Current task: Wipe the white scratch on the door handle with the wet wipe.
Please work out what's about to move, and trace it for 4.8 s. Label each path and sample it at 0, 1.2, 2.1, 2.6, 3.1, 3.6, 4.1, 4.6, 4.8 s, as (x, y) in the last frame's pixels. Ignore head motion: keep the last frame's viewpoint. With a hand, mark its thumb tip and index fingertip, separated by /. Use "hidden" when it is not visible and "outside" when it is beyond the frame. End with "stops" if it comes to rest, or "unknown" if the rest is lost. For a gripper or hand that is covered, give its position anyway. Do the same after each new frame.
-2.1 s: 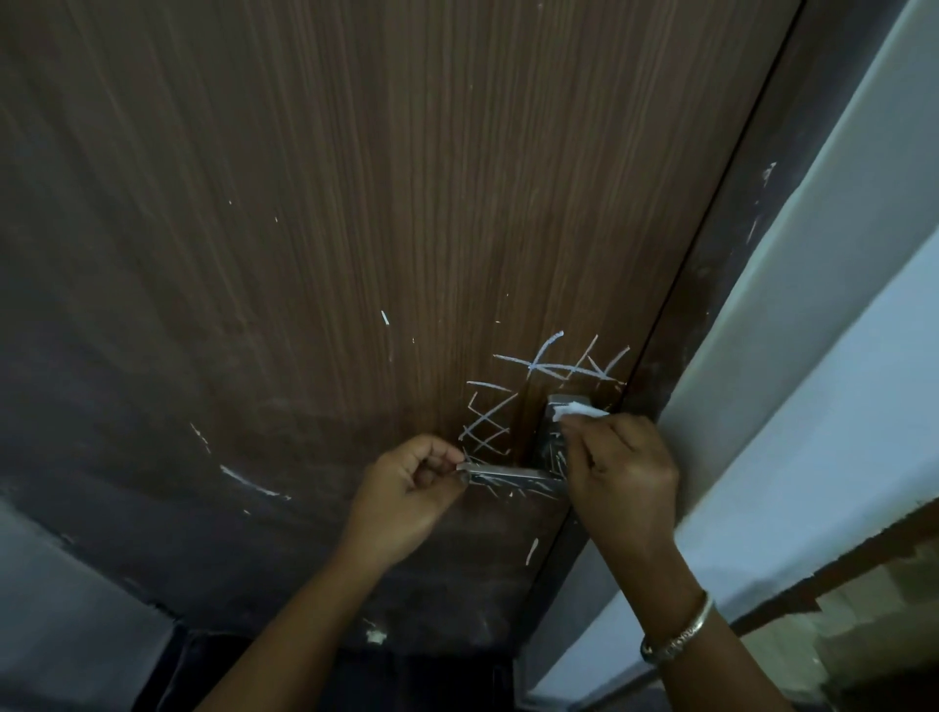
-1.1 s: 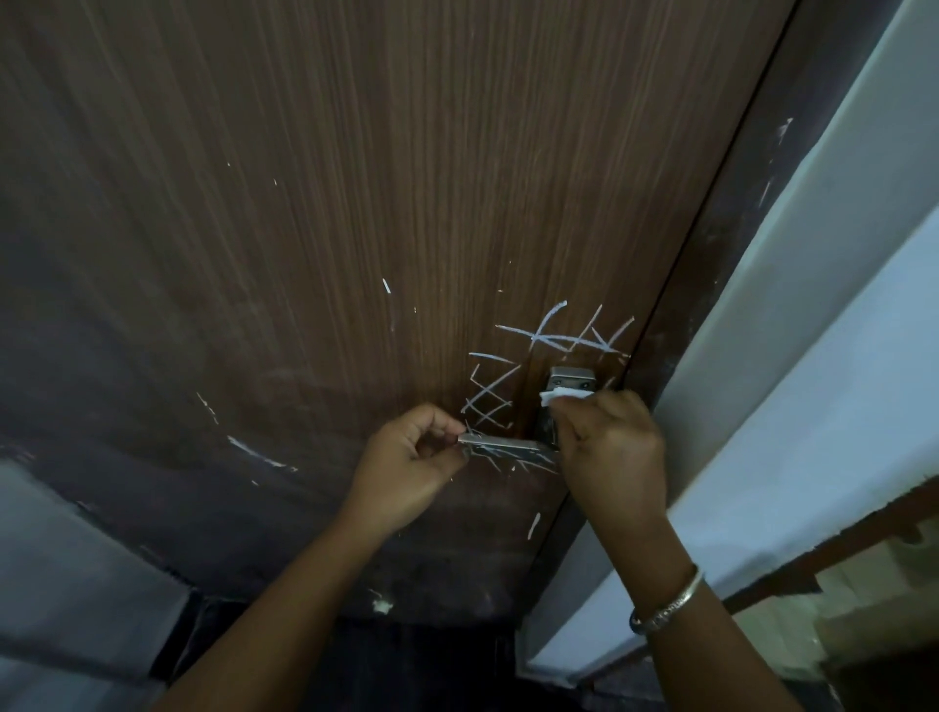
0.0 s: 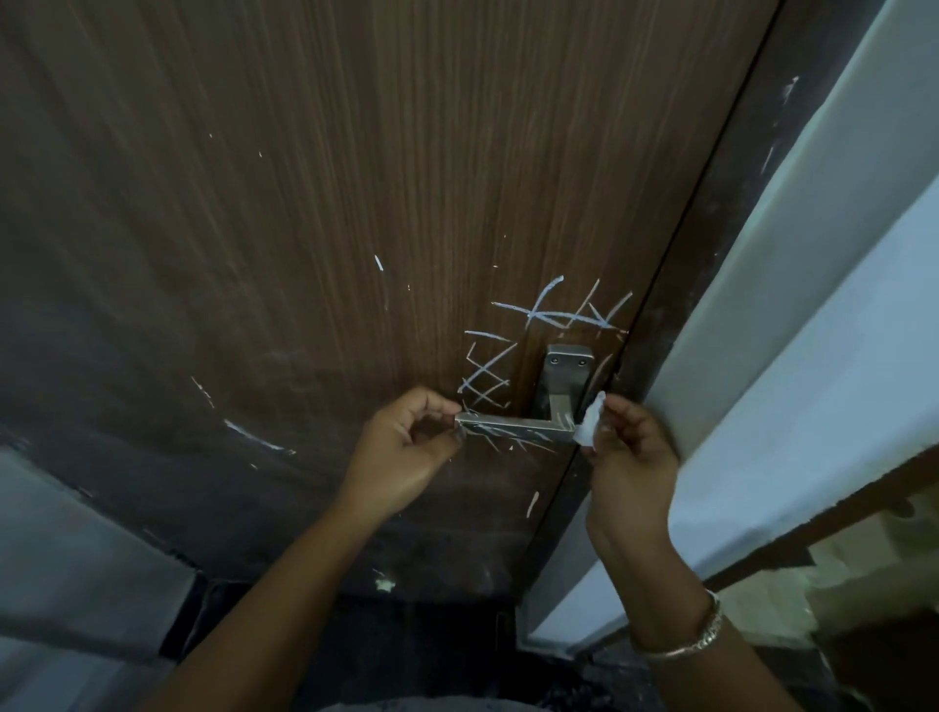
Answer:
white wet wipe: (590, 421) (577, 441) (583, 410) (535, 379) (548, 405) (549, 404) (547, 400) (607, 402) (591, 410)
left hand: (463, 433)/(469, 418) (455, 432)/(467, 416) (497, 423)/(499, 371) (539, 383)/(534, 391) (542, 406)/(538, 413) (542, 399)/(544, 404) (541, 392)/(542, 398) (528, 383)/(535, 369) (455, 387)/(468, 380)
right hand: (602, 415)/(604, 395) (586, 442)/(580, 412) (596, 408)/(578, 388) (594, 407)/(599, 383) (593, 426)/(616, 398) (580, 432)/(608, 398) (571, 434)/(583, 391) (599, 389)/(614, 371) (603, 415)/(592, 390)

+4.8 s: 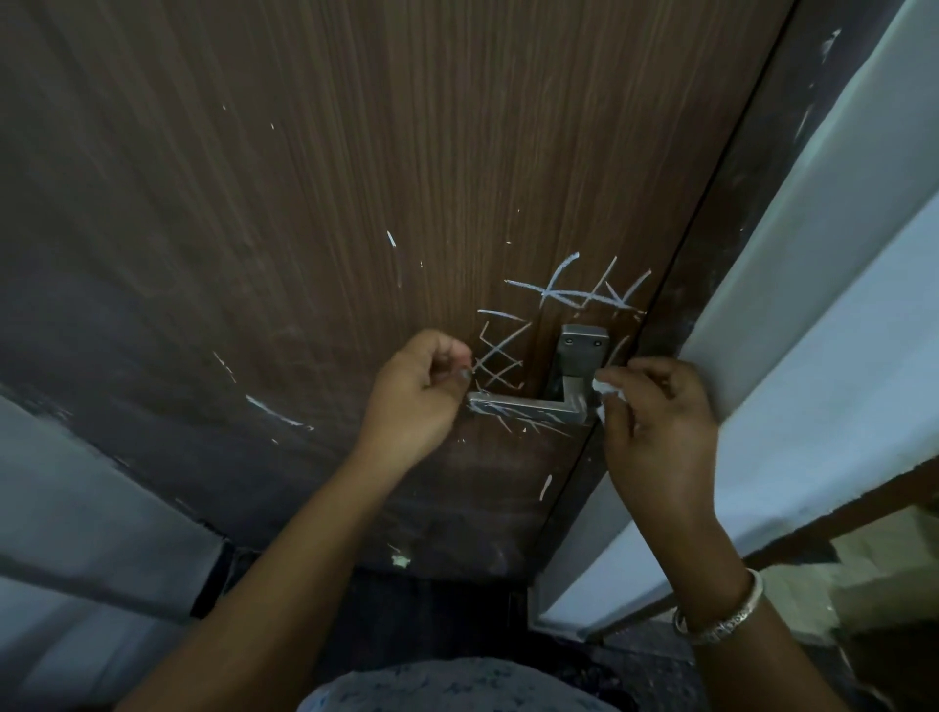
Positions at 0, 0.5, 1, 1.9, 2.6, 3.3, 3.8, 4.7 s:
white wet wipe: (605, 392) (566, 401) (582, 412) (575, 396) (563, 437) (565, 442) (536, 445) (459, 436)
left hand: (466, 365)/(479, 359) (448, 397)/(461, 381) (446, 405)/(459, 386) (448, 409)/(460, 387) (453, 409)/(461, 389) (449, 412)/(460, 389) (447, 412)/(460, 387) (420, 417)/(439, 385)
right hand: (616, 397)/(606, 372) (580, 419)/(560, 404) (591, 416)/(571, 399) (584, 397)/(563, 379) (568, 430)/(568, 413) (572, 429)/(568, 406) (541, 429)/(542, 413) (462, 429)/(462, 405)

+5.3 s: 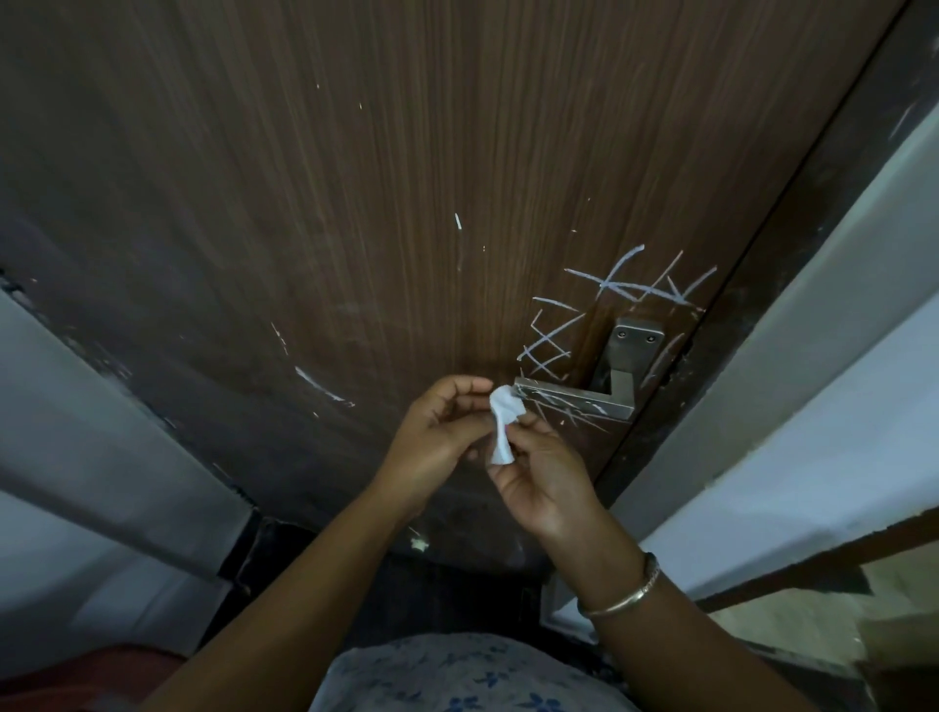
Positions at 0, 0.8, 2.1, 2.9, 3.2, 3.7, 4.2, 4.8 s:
white wet wipe: (505, 418) (512, 409) (621, 407) hidden hidden hidden (624, 428) (596, 414)
left hand: (495, 415)/(499, 388) (507, 398)/(521, 376) (498, 401)/(517, 382) (489, 418)/(515, 386) (485, 418)/(514, 393) (483, 420)/(514, 387) (494, 418)/(515, 389) (494, 424)/(514, 383)
right hand: (495, 420)/(487, 394) (520, 444)/(514, 434) (613, 414)/(625, 402) (562, 426)/(555, 421) (548, 399)/(543, 400) (565, 414)/(560, 410) (615, 433)/(634, 427) (595, 424)/(600, 428)

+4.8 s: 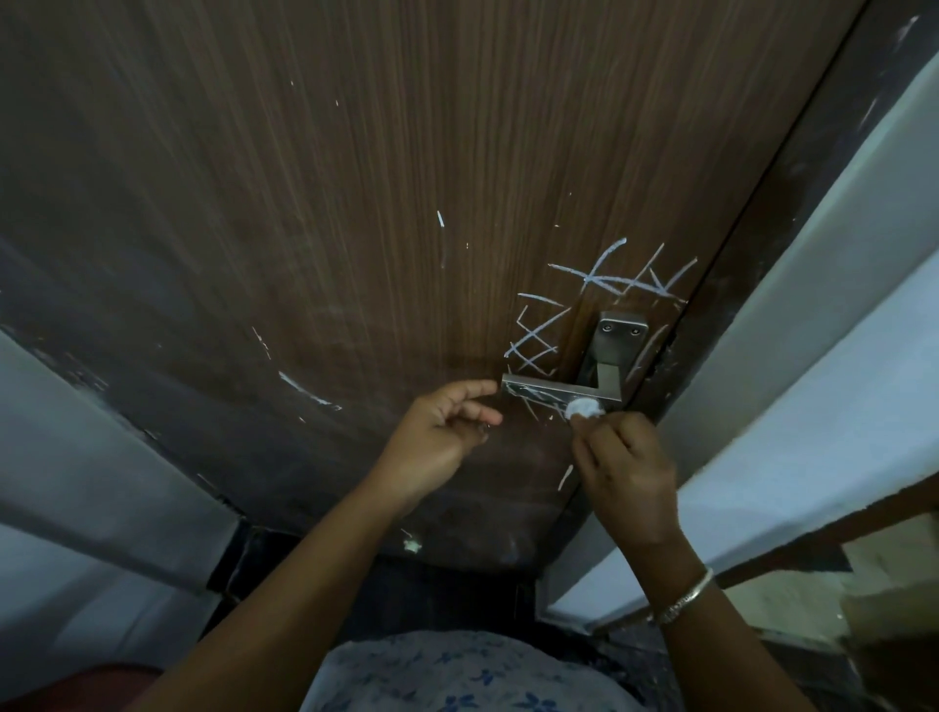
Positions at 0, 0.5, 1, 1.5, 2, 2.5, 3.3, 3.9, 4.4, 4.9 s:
white wet wipe: (584, 408) (579, 408) (571, 397) (529, 388) (500, 388) (490, 389) (577, 381) (569, 385) (537, 375) (506, 365)
left hand: (484, 423)/(501, 380) (480, 424)/(501, 389) (474, 417)/(493, 380) (476, 426)/(495, 372) (475, 431)/(504, 386) (469, 430)/(497, 393) (466, 429)/(483, 391) (502, 432)/(507, 373) stops
right hand: (584, 418)/(588, 422) (579, 418)/(584, 416) (571, 407)/(574, 406) (530, 407)/(532, 390) (502, 408)/(502, 388) (491, 406)/(493, 391) (589, 391)/(572, 353) (550, 383)/(562, 382) (536, 386)/(555, 393) (509, 384)/(499, 364)

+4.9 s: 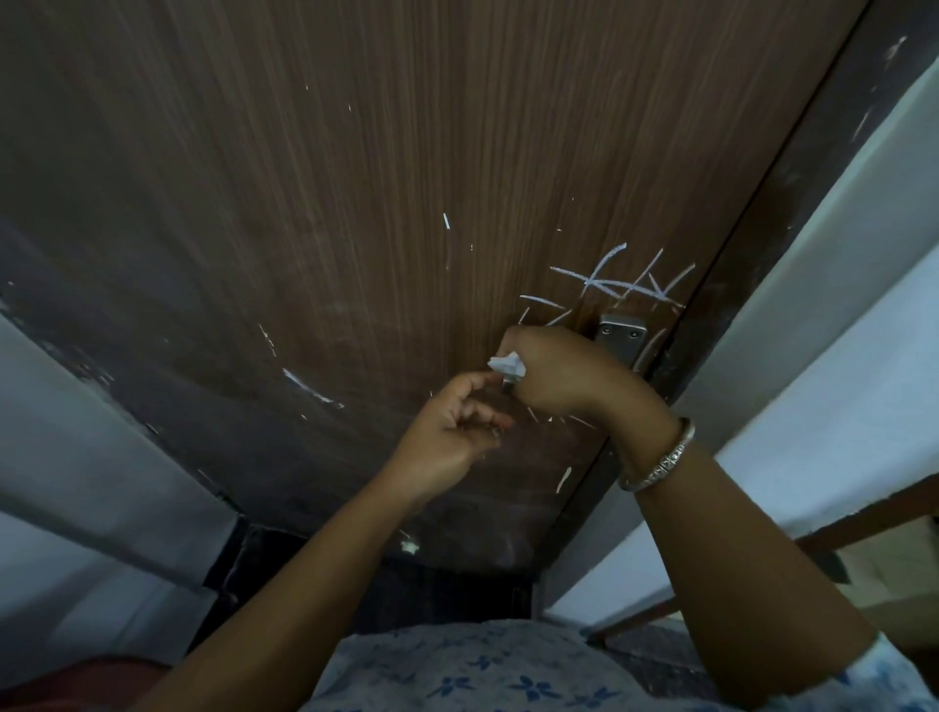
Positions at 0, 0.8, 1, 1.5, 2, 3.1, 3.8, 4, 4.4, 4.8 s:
white wet wipe: (508, 366) (501, 359) (538, 368) (556, 379) (501, 365) (610, 286) (537, 241) (529, 239) (516, 237) (542, 233)
left hand: (500, 433)/(508, 375) (496, 410)/(512, 383) (492, 412)/(509, 379) (494, 414)/(509, 376) (488, 415)/(510, 385) (502, 386)/(517, 365) (500, 404)/(514, 390) (500, 401)/(515, 384) (476, 373)/(488, 346) (488, 324)/(499, 229)
right hand: (509, 383)/(500, 364) (503, 355)/(497, 365) (549, 366)/(543, 388) (560, 374)/(555, 367) (492, 368)/(509, 379) (625, 294)/(630, 265) (534, 259)/(528, 247) (531, 261)/(518, 246) (522, 260)/(509, 242) (539, 260)/(536, 236)

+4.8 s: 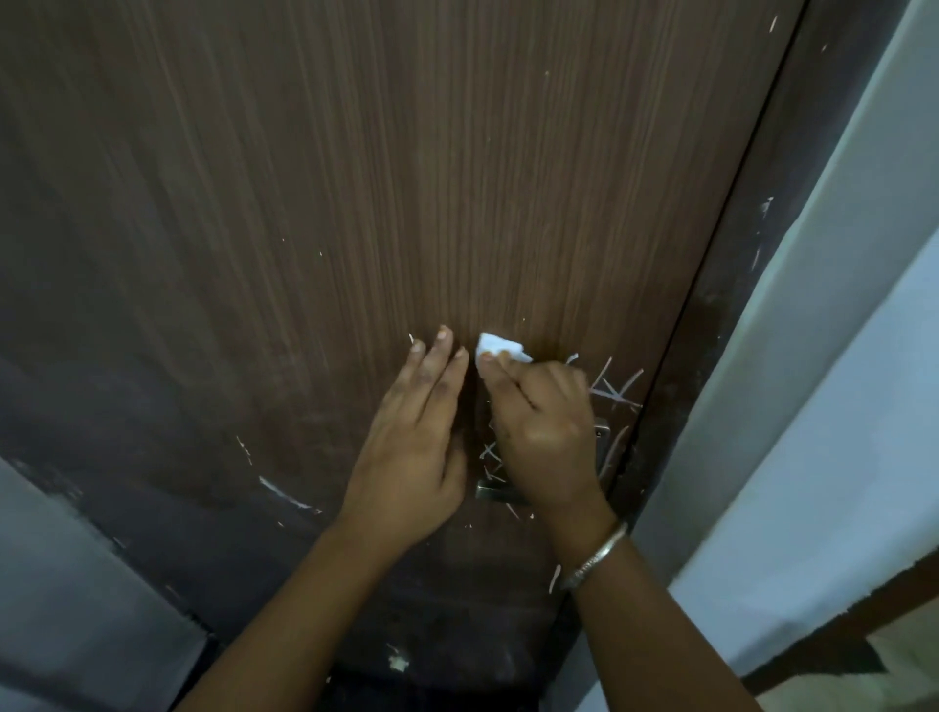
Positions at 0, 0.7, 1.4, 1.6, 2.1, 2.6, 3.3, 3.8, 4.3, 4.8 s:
white wet wipe: (500, 348) (598, 364) (628, 396) (616, 392) (608, 397) (538, 386) (521, 386) (472, 412) (522, 429) (538, 426)
left hand: (455, 435)/(459, 348) (474, 437)/(466, 352) (462, 442)/(465, 352) (453, 442)/(462, 354) (457, 447)/(463, 356) (440, 455)/(461, 363) (431, 465)/(454, 373) (421, 469)/(453, 380) stops
right hand: (500, 372)/(495, 351) (596, 383)/(605, 365) (636, 407)/(632, 400) (618, 402)/(621, 396) (610, 409)/(610, 405) (542, 402)/(544, 391) (524, 401)/(526, 397) (474, 437)/(474, 436) (524, 447)/(529, 445) (546, 435)/(547, 439)

